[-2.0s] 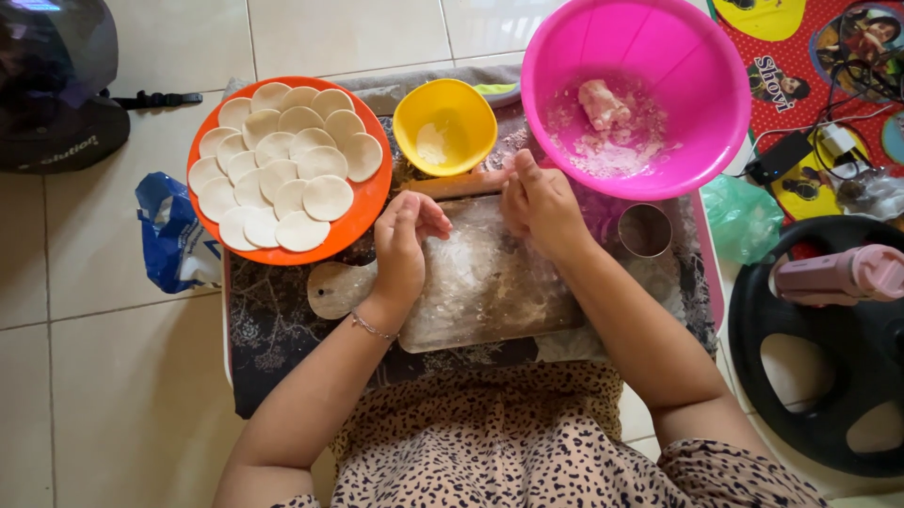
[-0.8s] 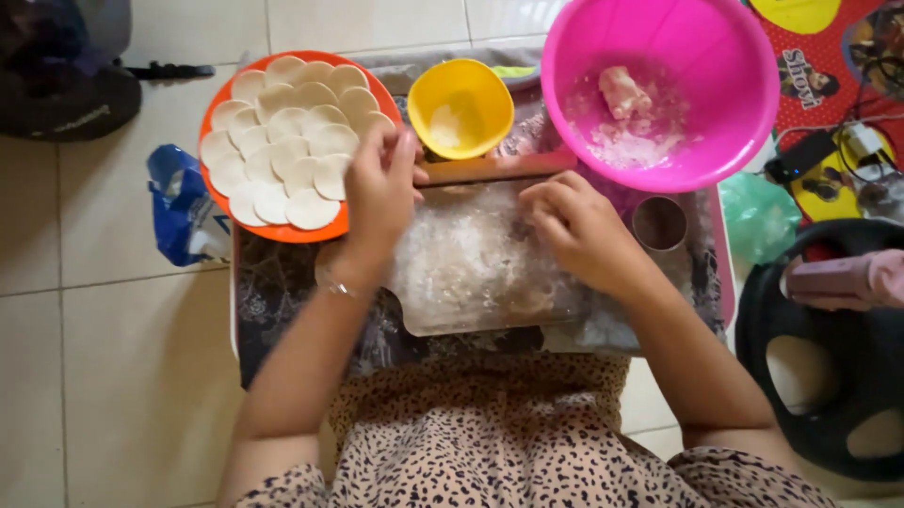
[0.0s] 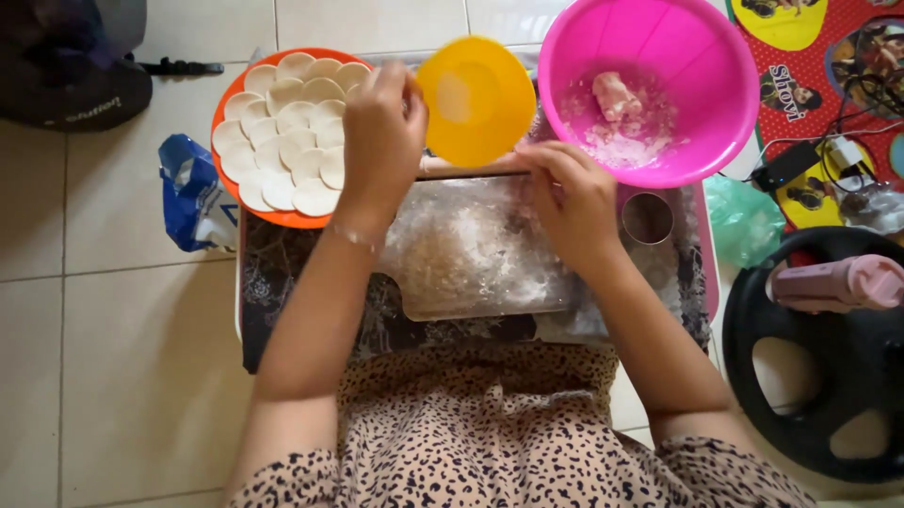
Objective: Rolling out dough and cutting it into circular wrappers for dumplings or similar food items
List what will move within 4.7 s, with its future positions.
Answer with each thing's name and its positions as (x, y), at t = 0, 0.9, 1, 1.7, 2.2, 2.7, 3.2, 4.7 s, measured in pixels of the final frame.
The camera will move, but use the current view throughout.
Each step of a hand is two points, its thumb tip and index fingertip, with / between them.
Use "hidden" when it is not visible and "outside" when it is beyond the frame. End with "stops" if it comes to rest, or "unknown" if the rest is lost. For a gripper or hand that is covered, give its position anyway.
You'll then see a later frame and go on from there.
small yellow bowl: (475, 102) (492, 141) (488, 151) (483, 172) (394, 179) (379, 153) (472, 104) (462, 103)
left hand: (411, 93)/(410, 93) (456, 133)/(453, 132) (453, 132)/(452, 129) (432, 139)/(431, 138) (331, 173)/(332, 174) (320, 155)/(321, 155) (421, 82)/(418, 80) (480, 272)/(454, 217)
right hand: (535, 171)/(523, 154) (480, 201)/(470, 197) (482, 189)/(468, 188) (480, 166)/(480, 155) (527, 230)/(517, 224) (457, 227)/(447, 218) (471, 267)/(458, 242) (510, 273)/(502, 243)

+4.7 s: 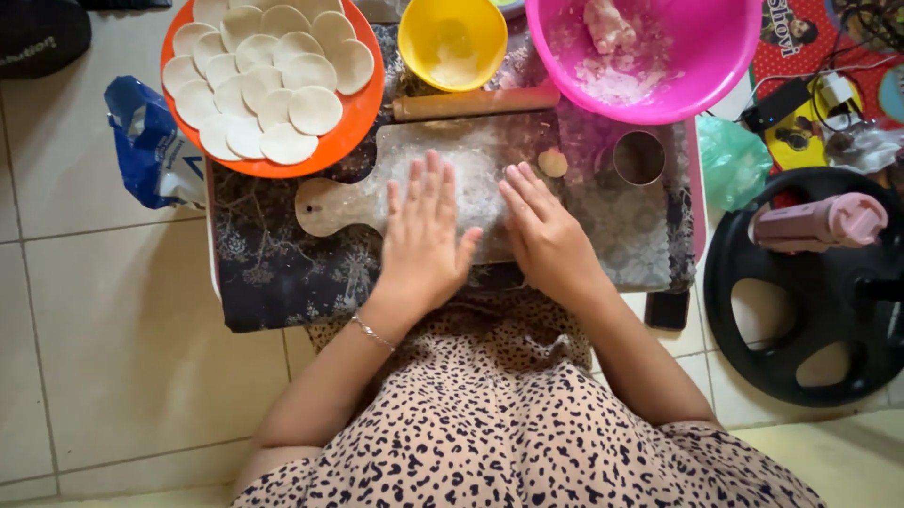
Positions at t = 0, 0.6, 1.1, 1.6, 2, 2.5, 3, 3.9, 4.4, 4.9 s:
small piece of white dough: (552, 162) (550, 141) (511, 142) (469, 143) (502, 151) (495, 155) (468, 134) (457, 151) (467, 155) (471, 175)
left hand: (476, 221)/(447, 163) (485, 182)/(464, 122) (438, 155)/(445, 94) (456, 163)/(459, 116) (457, 162)/(459, 130) (489, 166)/(461, 158) (469, 152)/(468, 120) (466, 162)/(465, 140) (463, 163)/(469, 153) (466, 167)/(474, 166)
right hand: (507, 221)/(499, 190) (550, 152)/(542, 124) (536, 90)/(523, 163) (474, 145)/(465, 130) (506, 116)/(475, 135) (504, 132)/(480, 106) (497, 129)/(469, 99) (479, 139)/(487, 163) (470, 182)/(500, 178) (470, 198)/(494, 188)

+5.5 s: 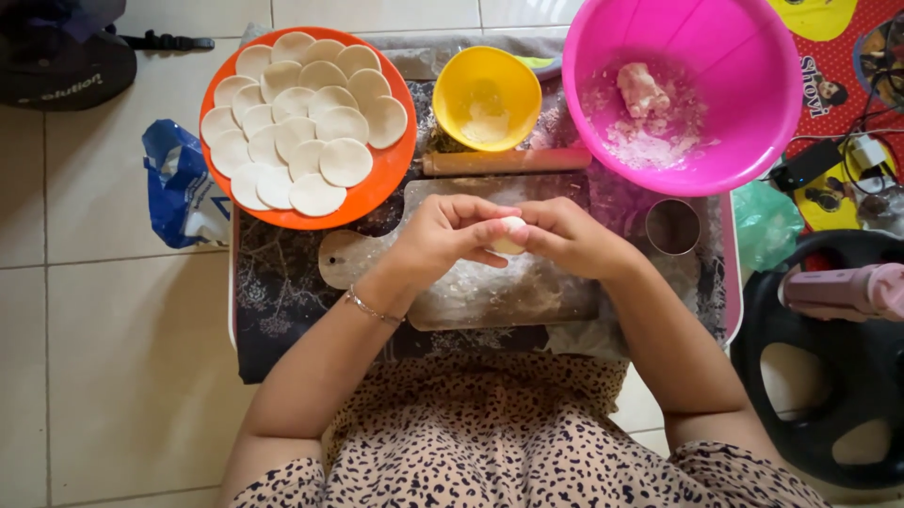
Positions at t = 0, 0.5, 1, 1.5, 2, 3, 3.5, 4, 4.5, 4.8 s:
small piece of white dough: (508, 236) (507, 213) (496, 213) (498, 209) (506, 213) (525, 244) (548, 236) (522, 245) stops
left hand: (501, 225)/(513, 209) (496, 214)/(493, 175) (500, 223)/(496, 193) (501, 225)/(494, 202) (506, 240)/(503, 226) (522, 245)/(512, 241) (525, 249)/(508, 241) (528, 258)/(517, 247) (528, 255)/(510, 257) (531, 259)/(514, 255)
right hand: (508, 233)/(524, 253) (520, 195)/(527, 231) (497, 206)/(515, 234) (504, 202)/(520, 231) (503, 207)/(520, 240) (530, 189)/(526, 237) (585, 172)/(552, 230) (528, 201)/(535, 233) (531, 202)/(535, 246) (513, 217)/(543, 245)

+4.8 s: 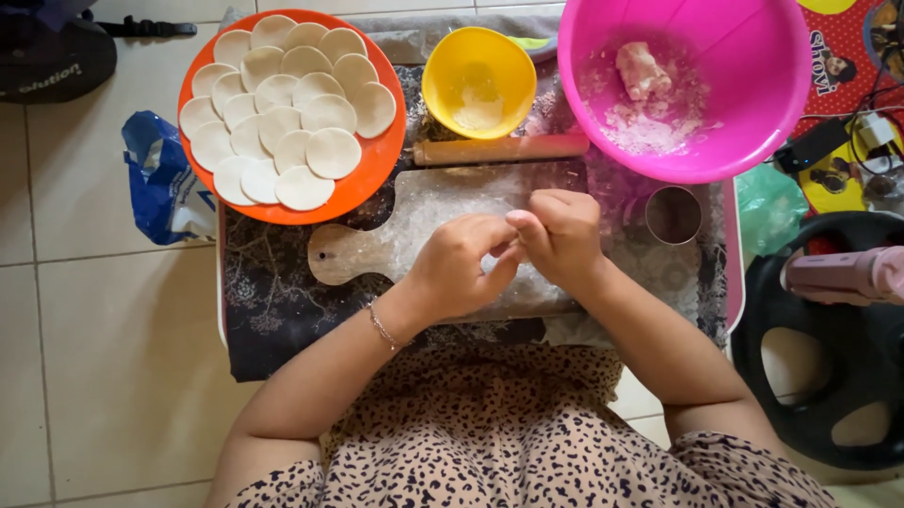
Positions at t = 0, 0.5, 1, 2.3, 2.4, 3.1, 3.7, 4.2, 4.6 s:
small piece of white dough: (520, 243) (520, 245) (519, 247) (509, 211) (505, 216) (491, 226) (481, 213) (487, 215) (488, 223)
left hand: (529, 252)/(512, 249) (522, 257)/(504, 258) (529, 258)/(511, 253) (483, 203)/(493, 196) (490, 207)/(493, 207) (496, 227)/(492, 225) (486, 202)/(477, 178) (487, 203)/(484, 185) (487, 204)/(473, 182)
right hand: (510, 210)/(541, 238) (496, 226)/(532, 236) (527, 213)/(530, 228) (514, 187)/(524, 220) (508, 195)/(521, 228) (507, 210)/(518, 246) (499, 209)/(503, 200) (498, 208)/(501, 195) (496, 213)/(497, 206)

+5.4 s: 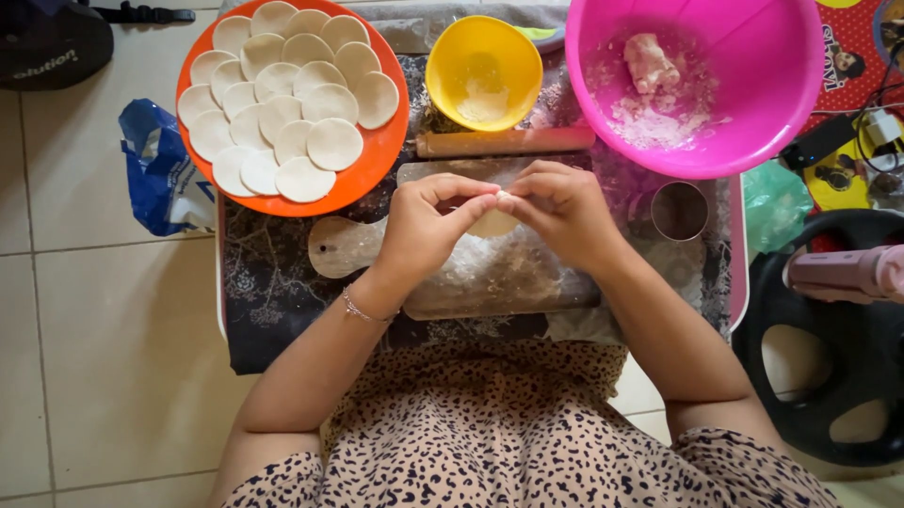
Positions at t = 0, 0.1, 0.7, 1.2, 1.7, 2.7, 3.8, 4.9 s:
small piece of white dough: (492, 216) (492, 213) (488, 211) (489, 205) (506, 231) (497, 194) (477, 237) (481, 229)
wooden rolling pin: (506, 143) (506, 143) (506, 143) (506, 143) (506, 143) (506, 143) (488, 139) (469, 232)
left hand: (493, 202)/(493, 187) (491, 201)/(493, 185) (492, 201)/(476, 191) (495, 201)/(489, 180) (503, 206)/(500, 191) (499, 204)/(490, 165) (459, 243)/(460, 219) (444, 205)/(409, 140)
right hand: (500, 203)/(507, 203) (501, 203)/(508, 199) (500, 198)/(500, 191) (506, 192)/(504, 206) (504, 199)/(525, 233) (499, 218)/(505, 221) (522, 145)/(523, 121) (510, 201)/(517, 152)

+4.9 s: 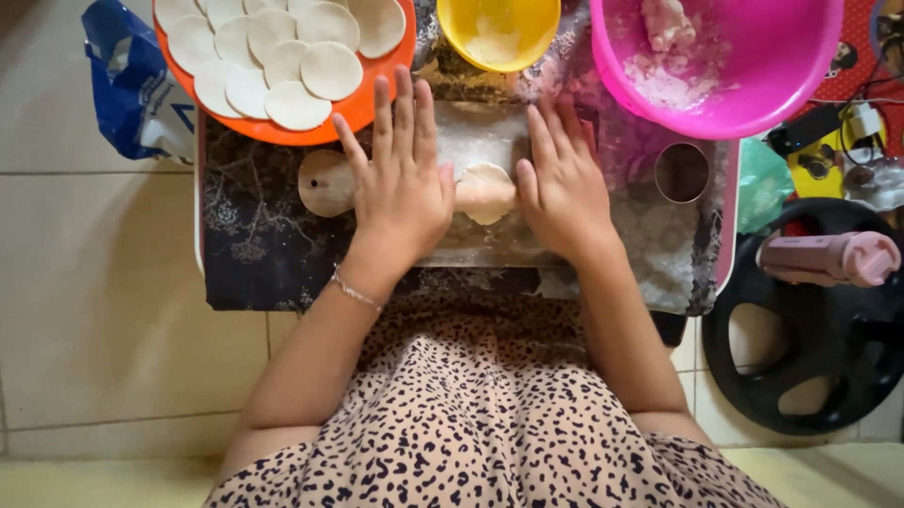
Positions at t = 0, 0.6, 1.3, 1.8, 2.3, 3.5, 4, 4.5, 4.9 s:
wooden rolling pin: (483, 193) (487, 190) (489, 191) (490, 170) (490, 169) (488, 173) (492, 155) (523, 198) (642, 159)
left hand: (450, 162)/(420, 84) (452, 151)/(422, 75) (456, 147)/(425, 70) (463, 102)/(420, 26) (461, 102)/(424, 25) (470, 115)/(421, 40) (475, 78)/(431, 11) (421, 82)/(423, 53) (489, 175)/(494, 150)
right hand: (524, 163)/(537, 110) (522, 147)/(545, 92) (525, 145)/(555, 93) (524, 111)/(552, 60) (521, 107)/(550, 57) (513, 111)/(556, 55) (517, 101)/(551, 40) (540, 222)/(552, 200) (637, 211)/(653, 198)

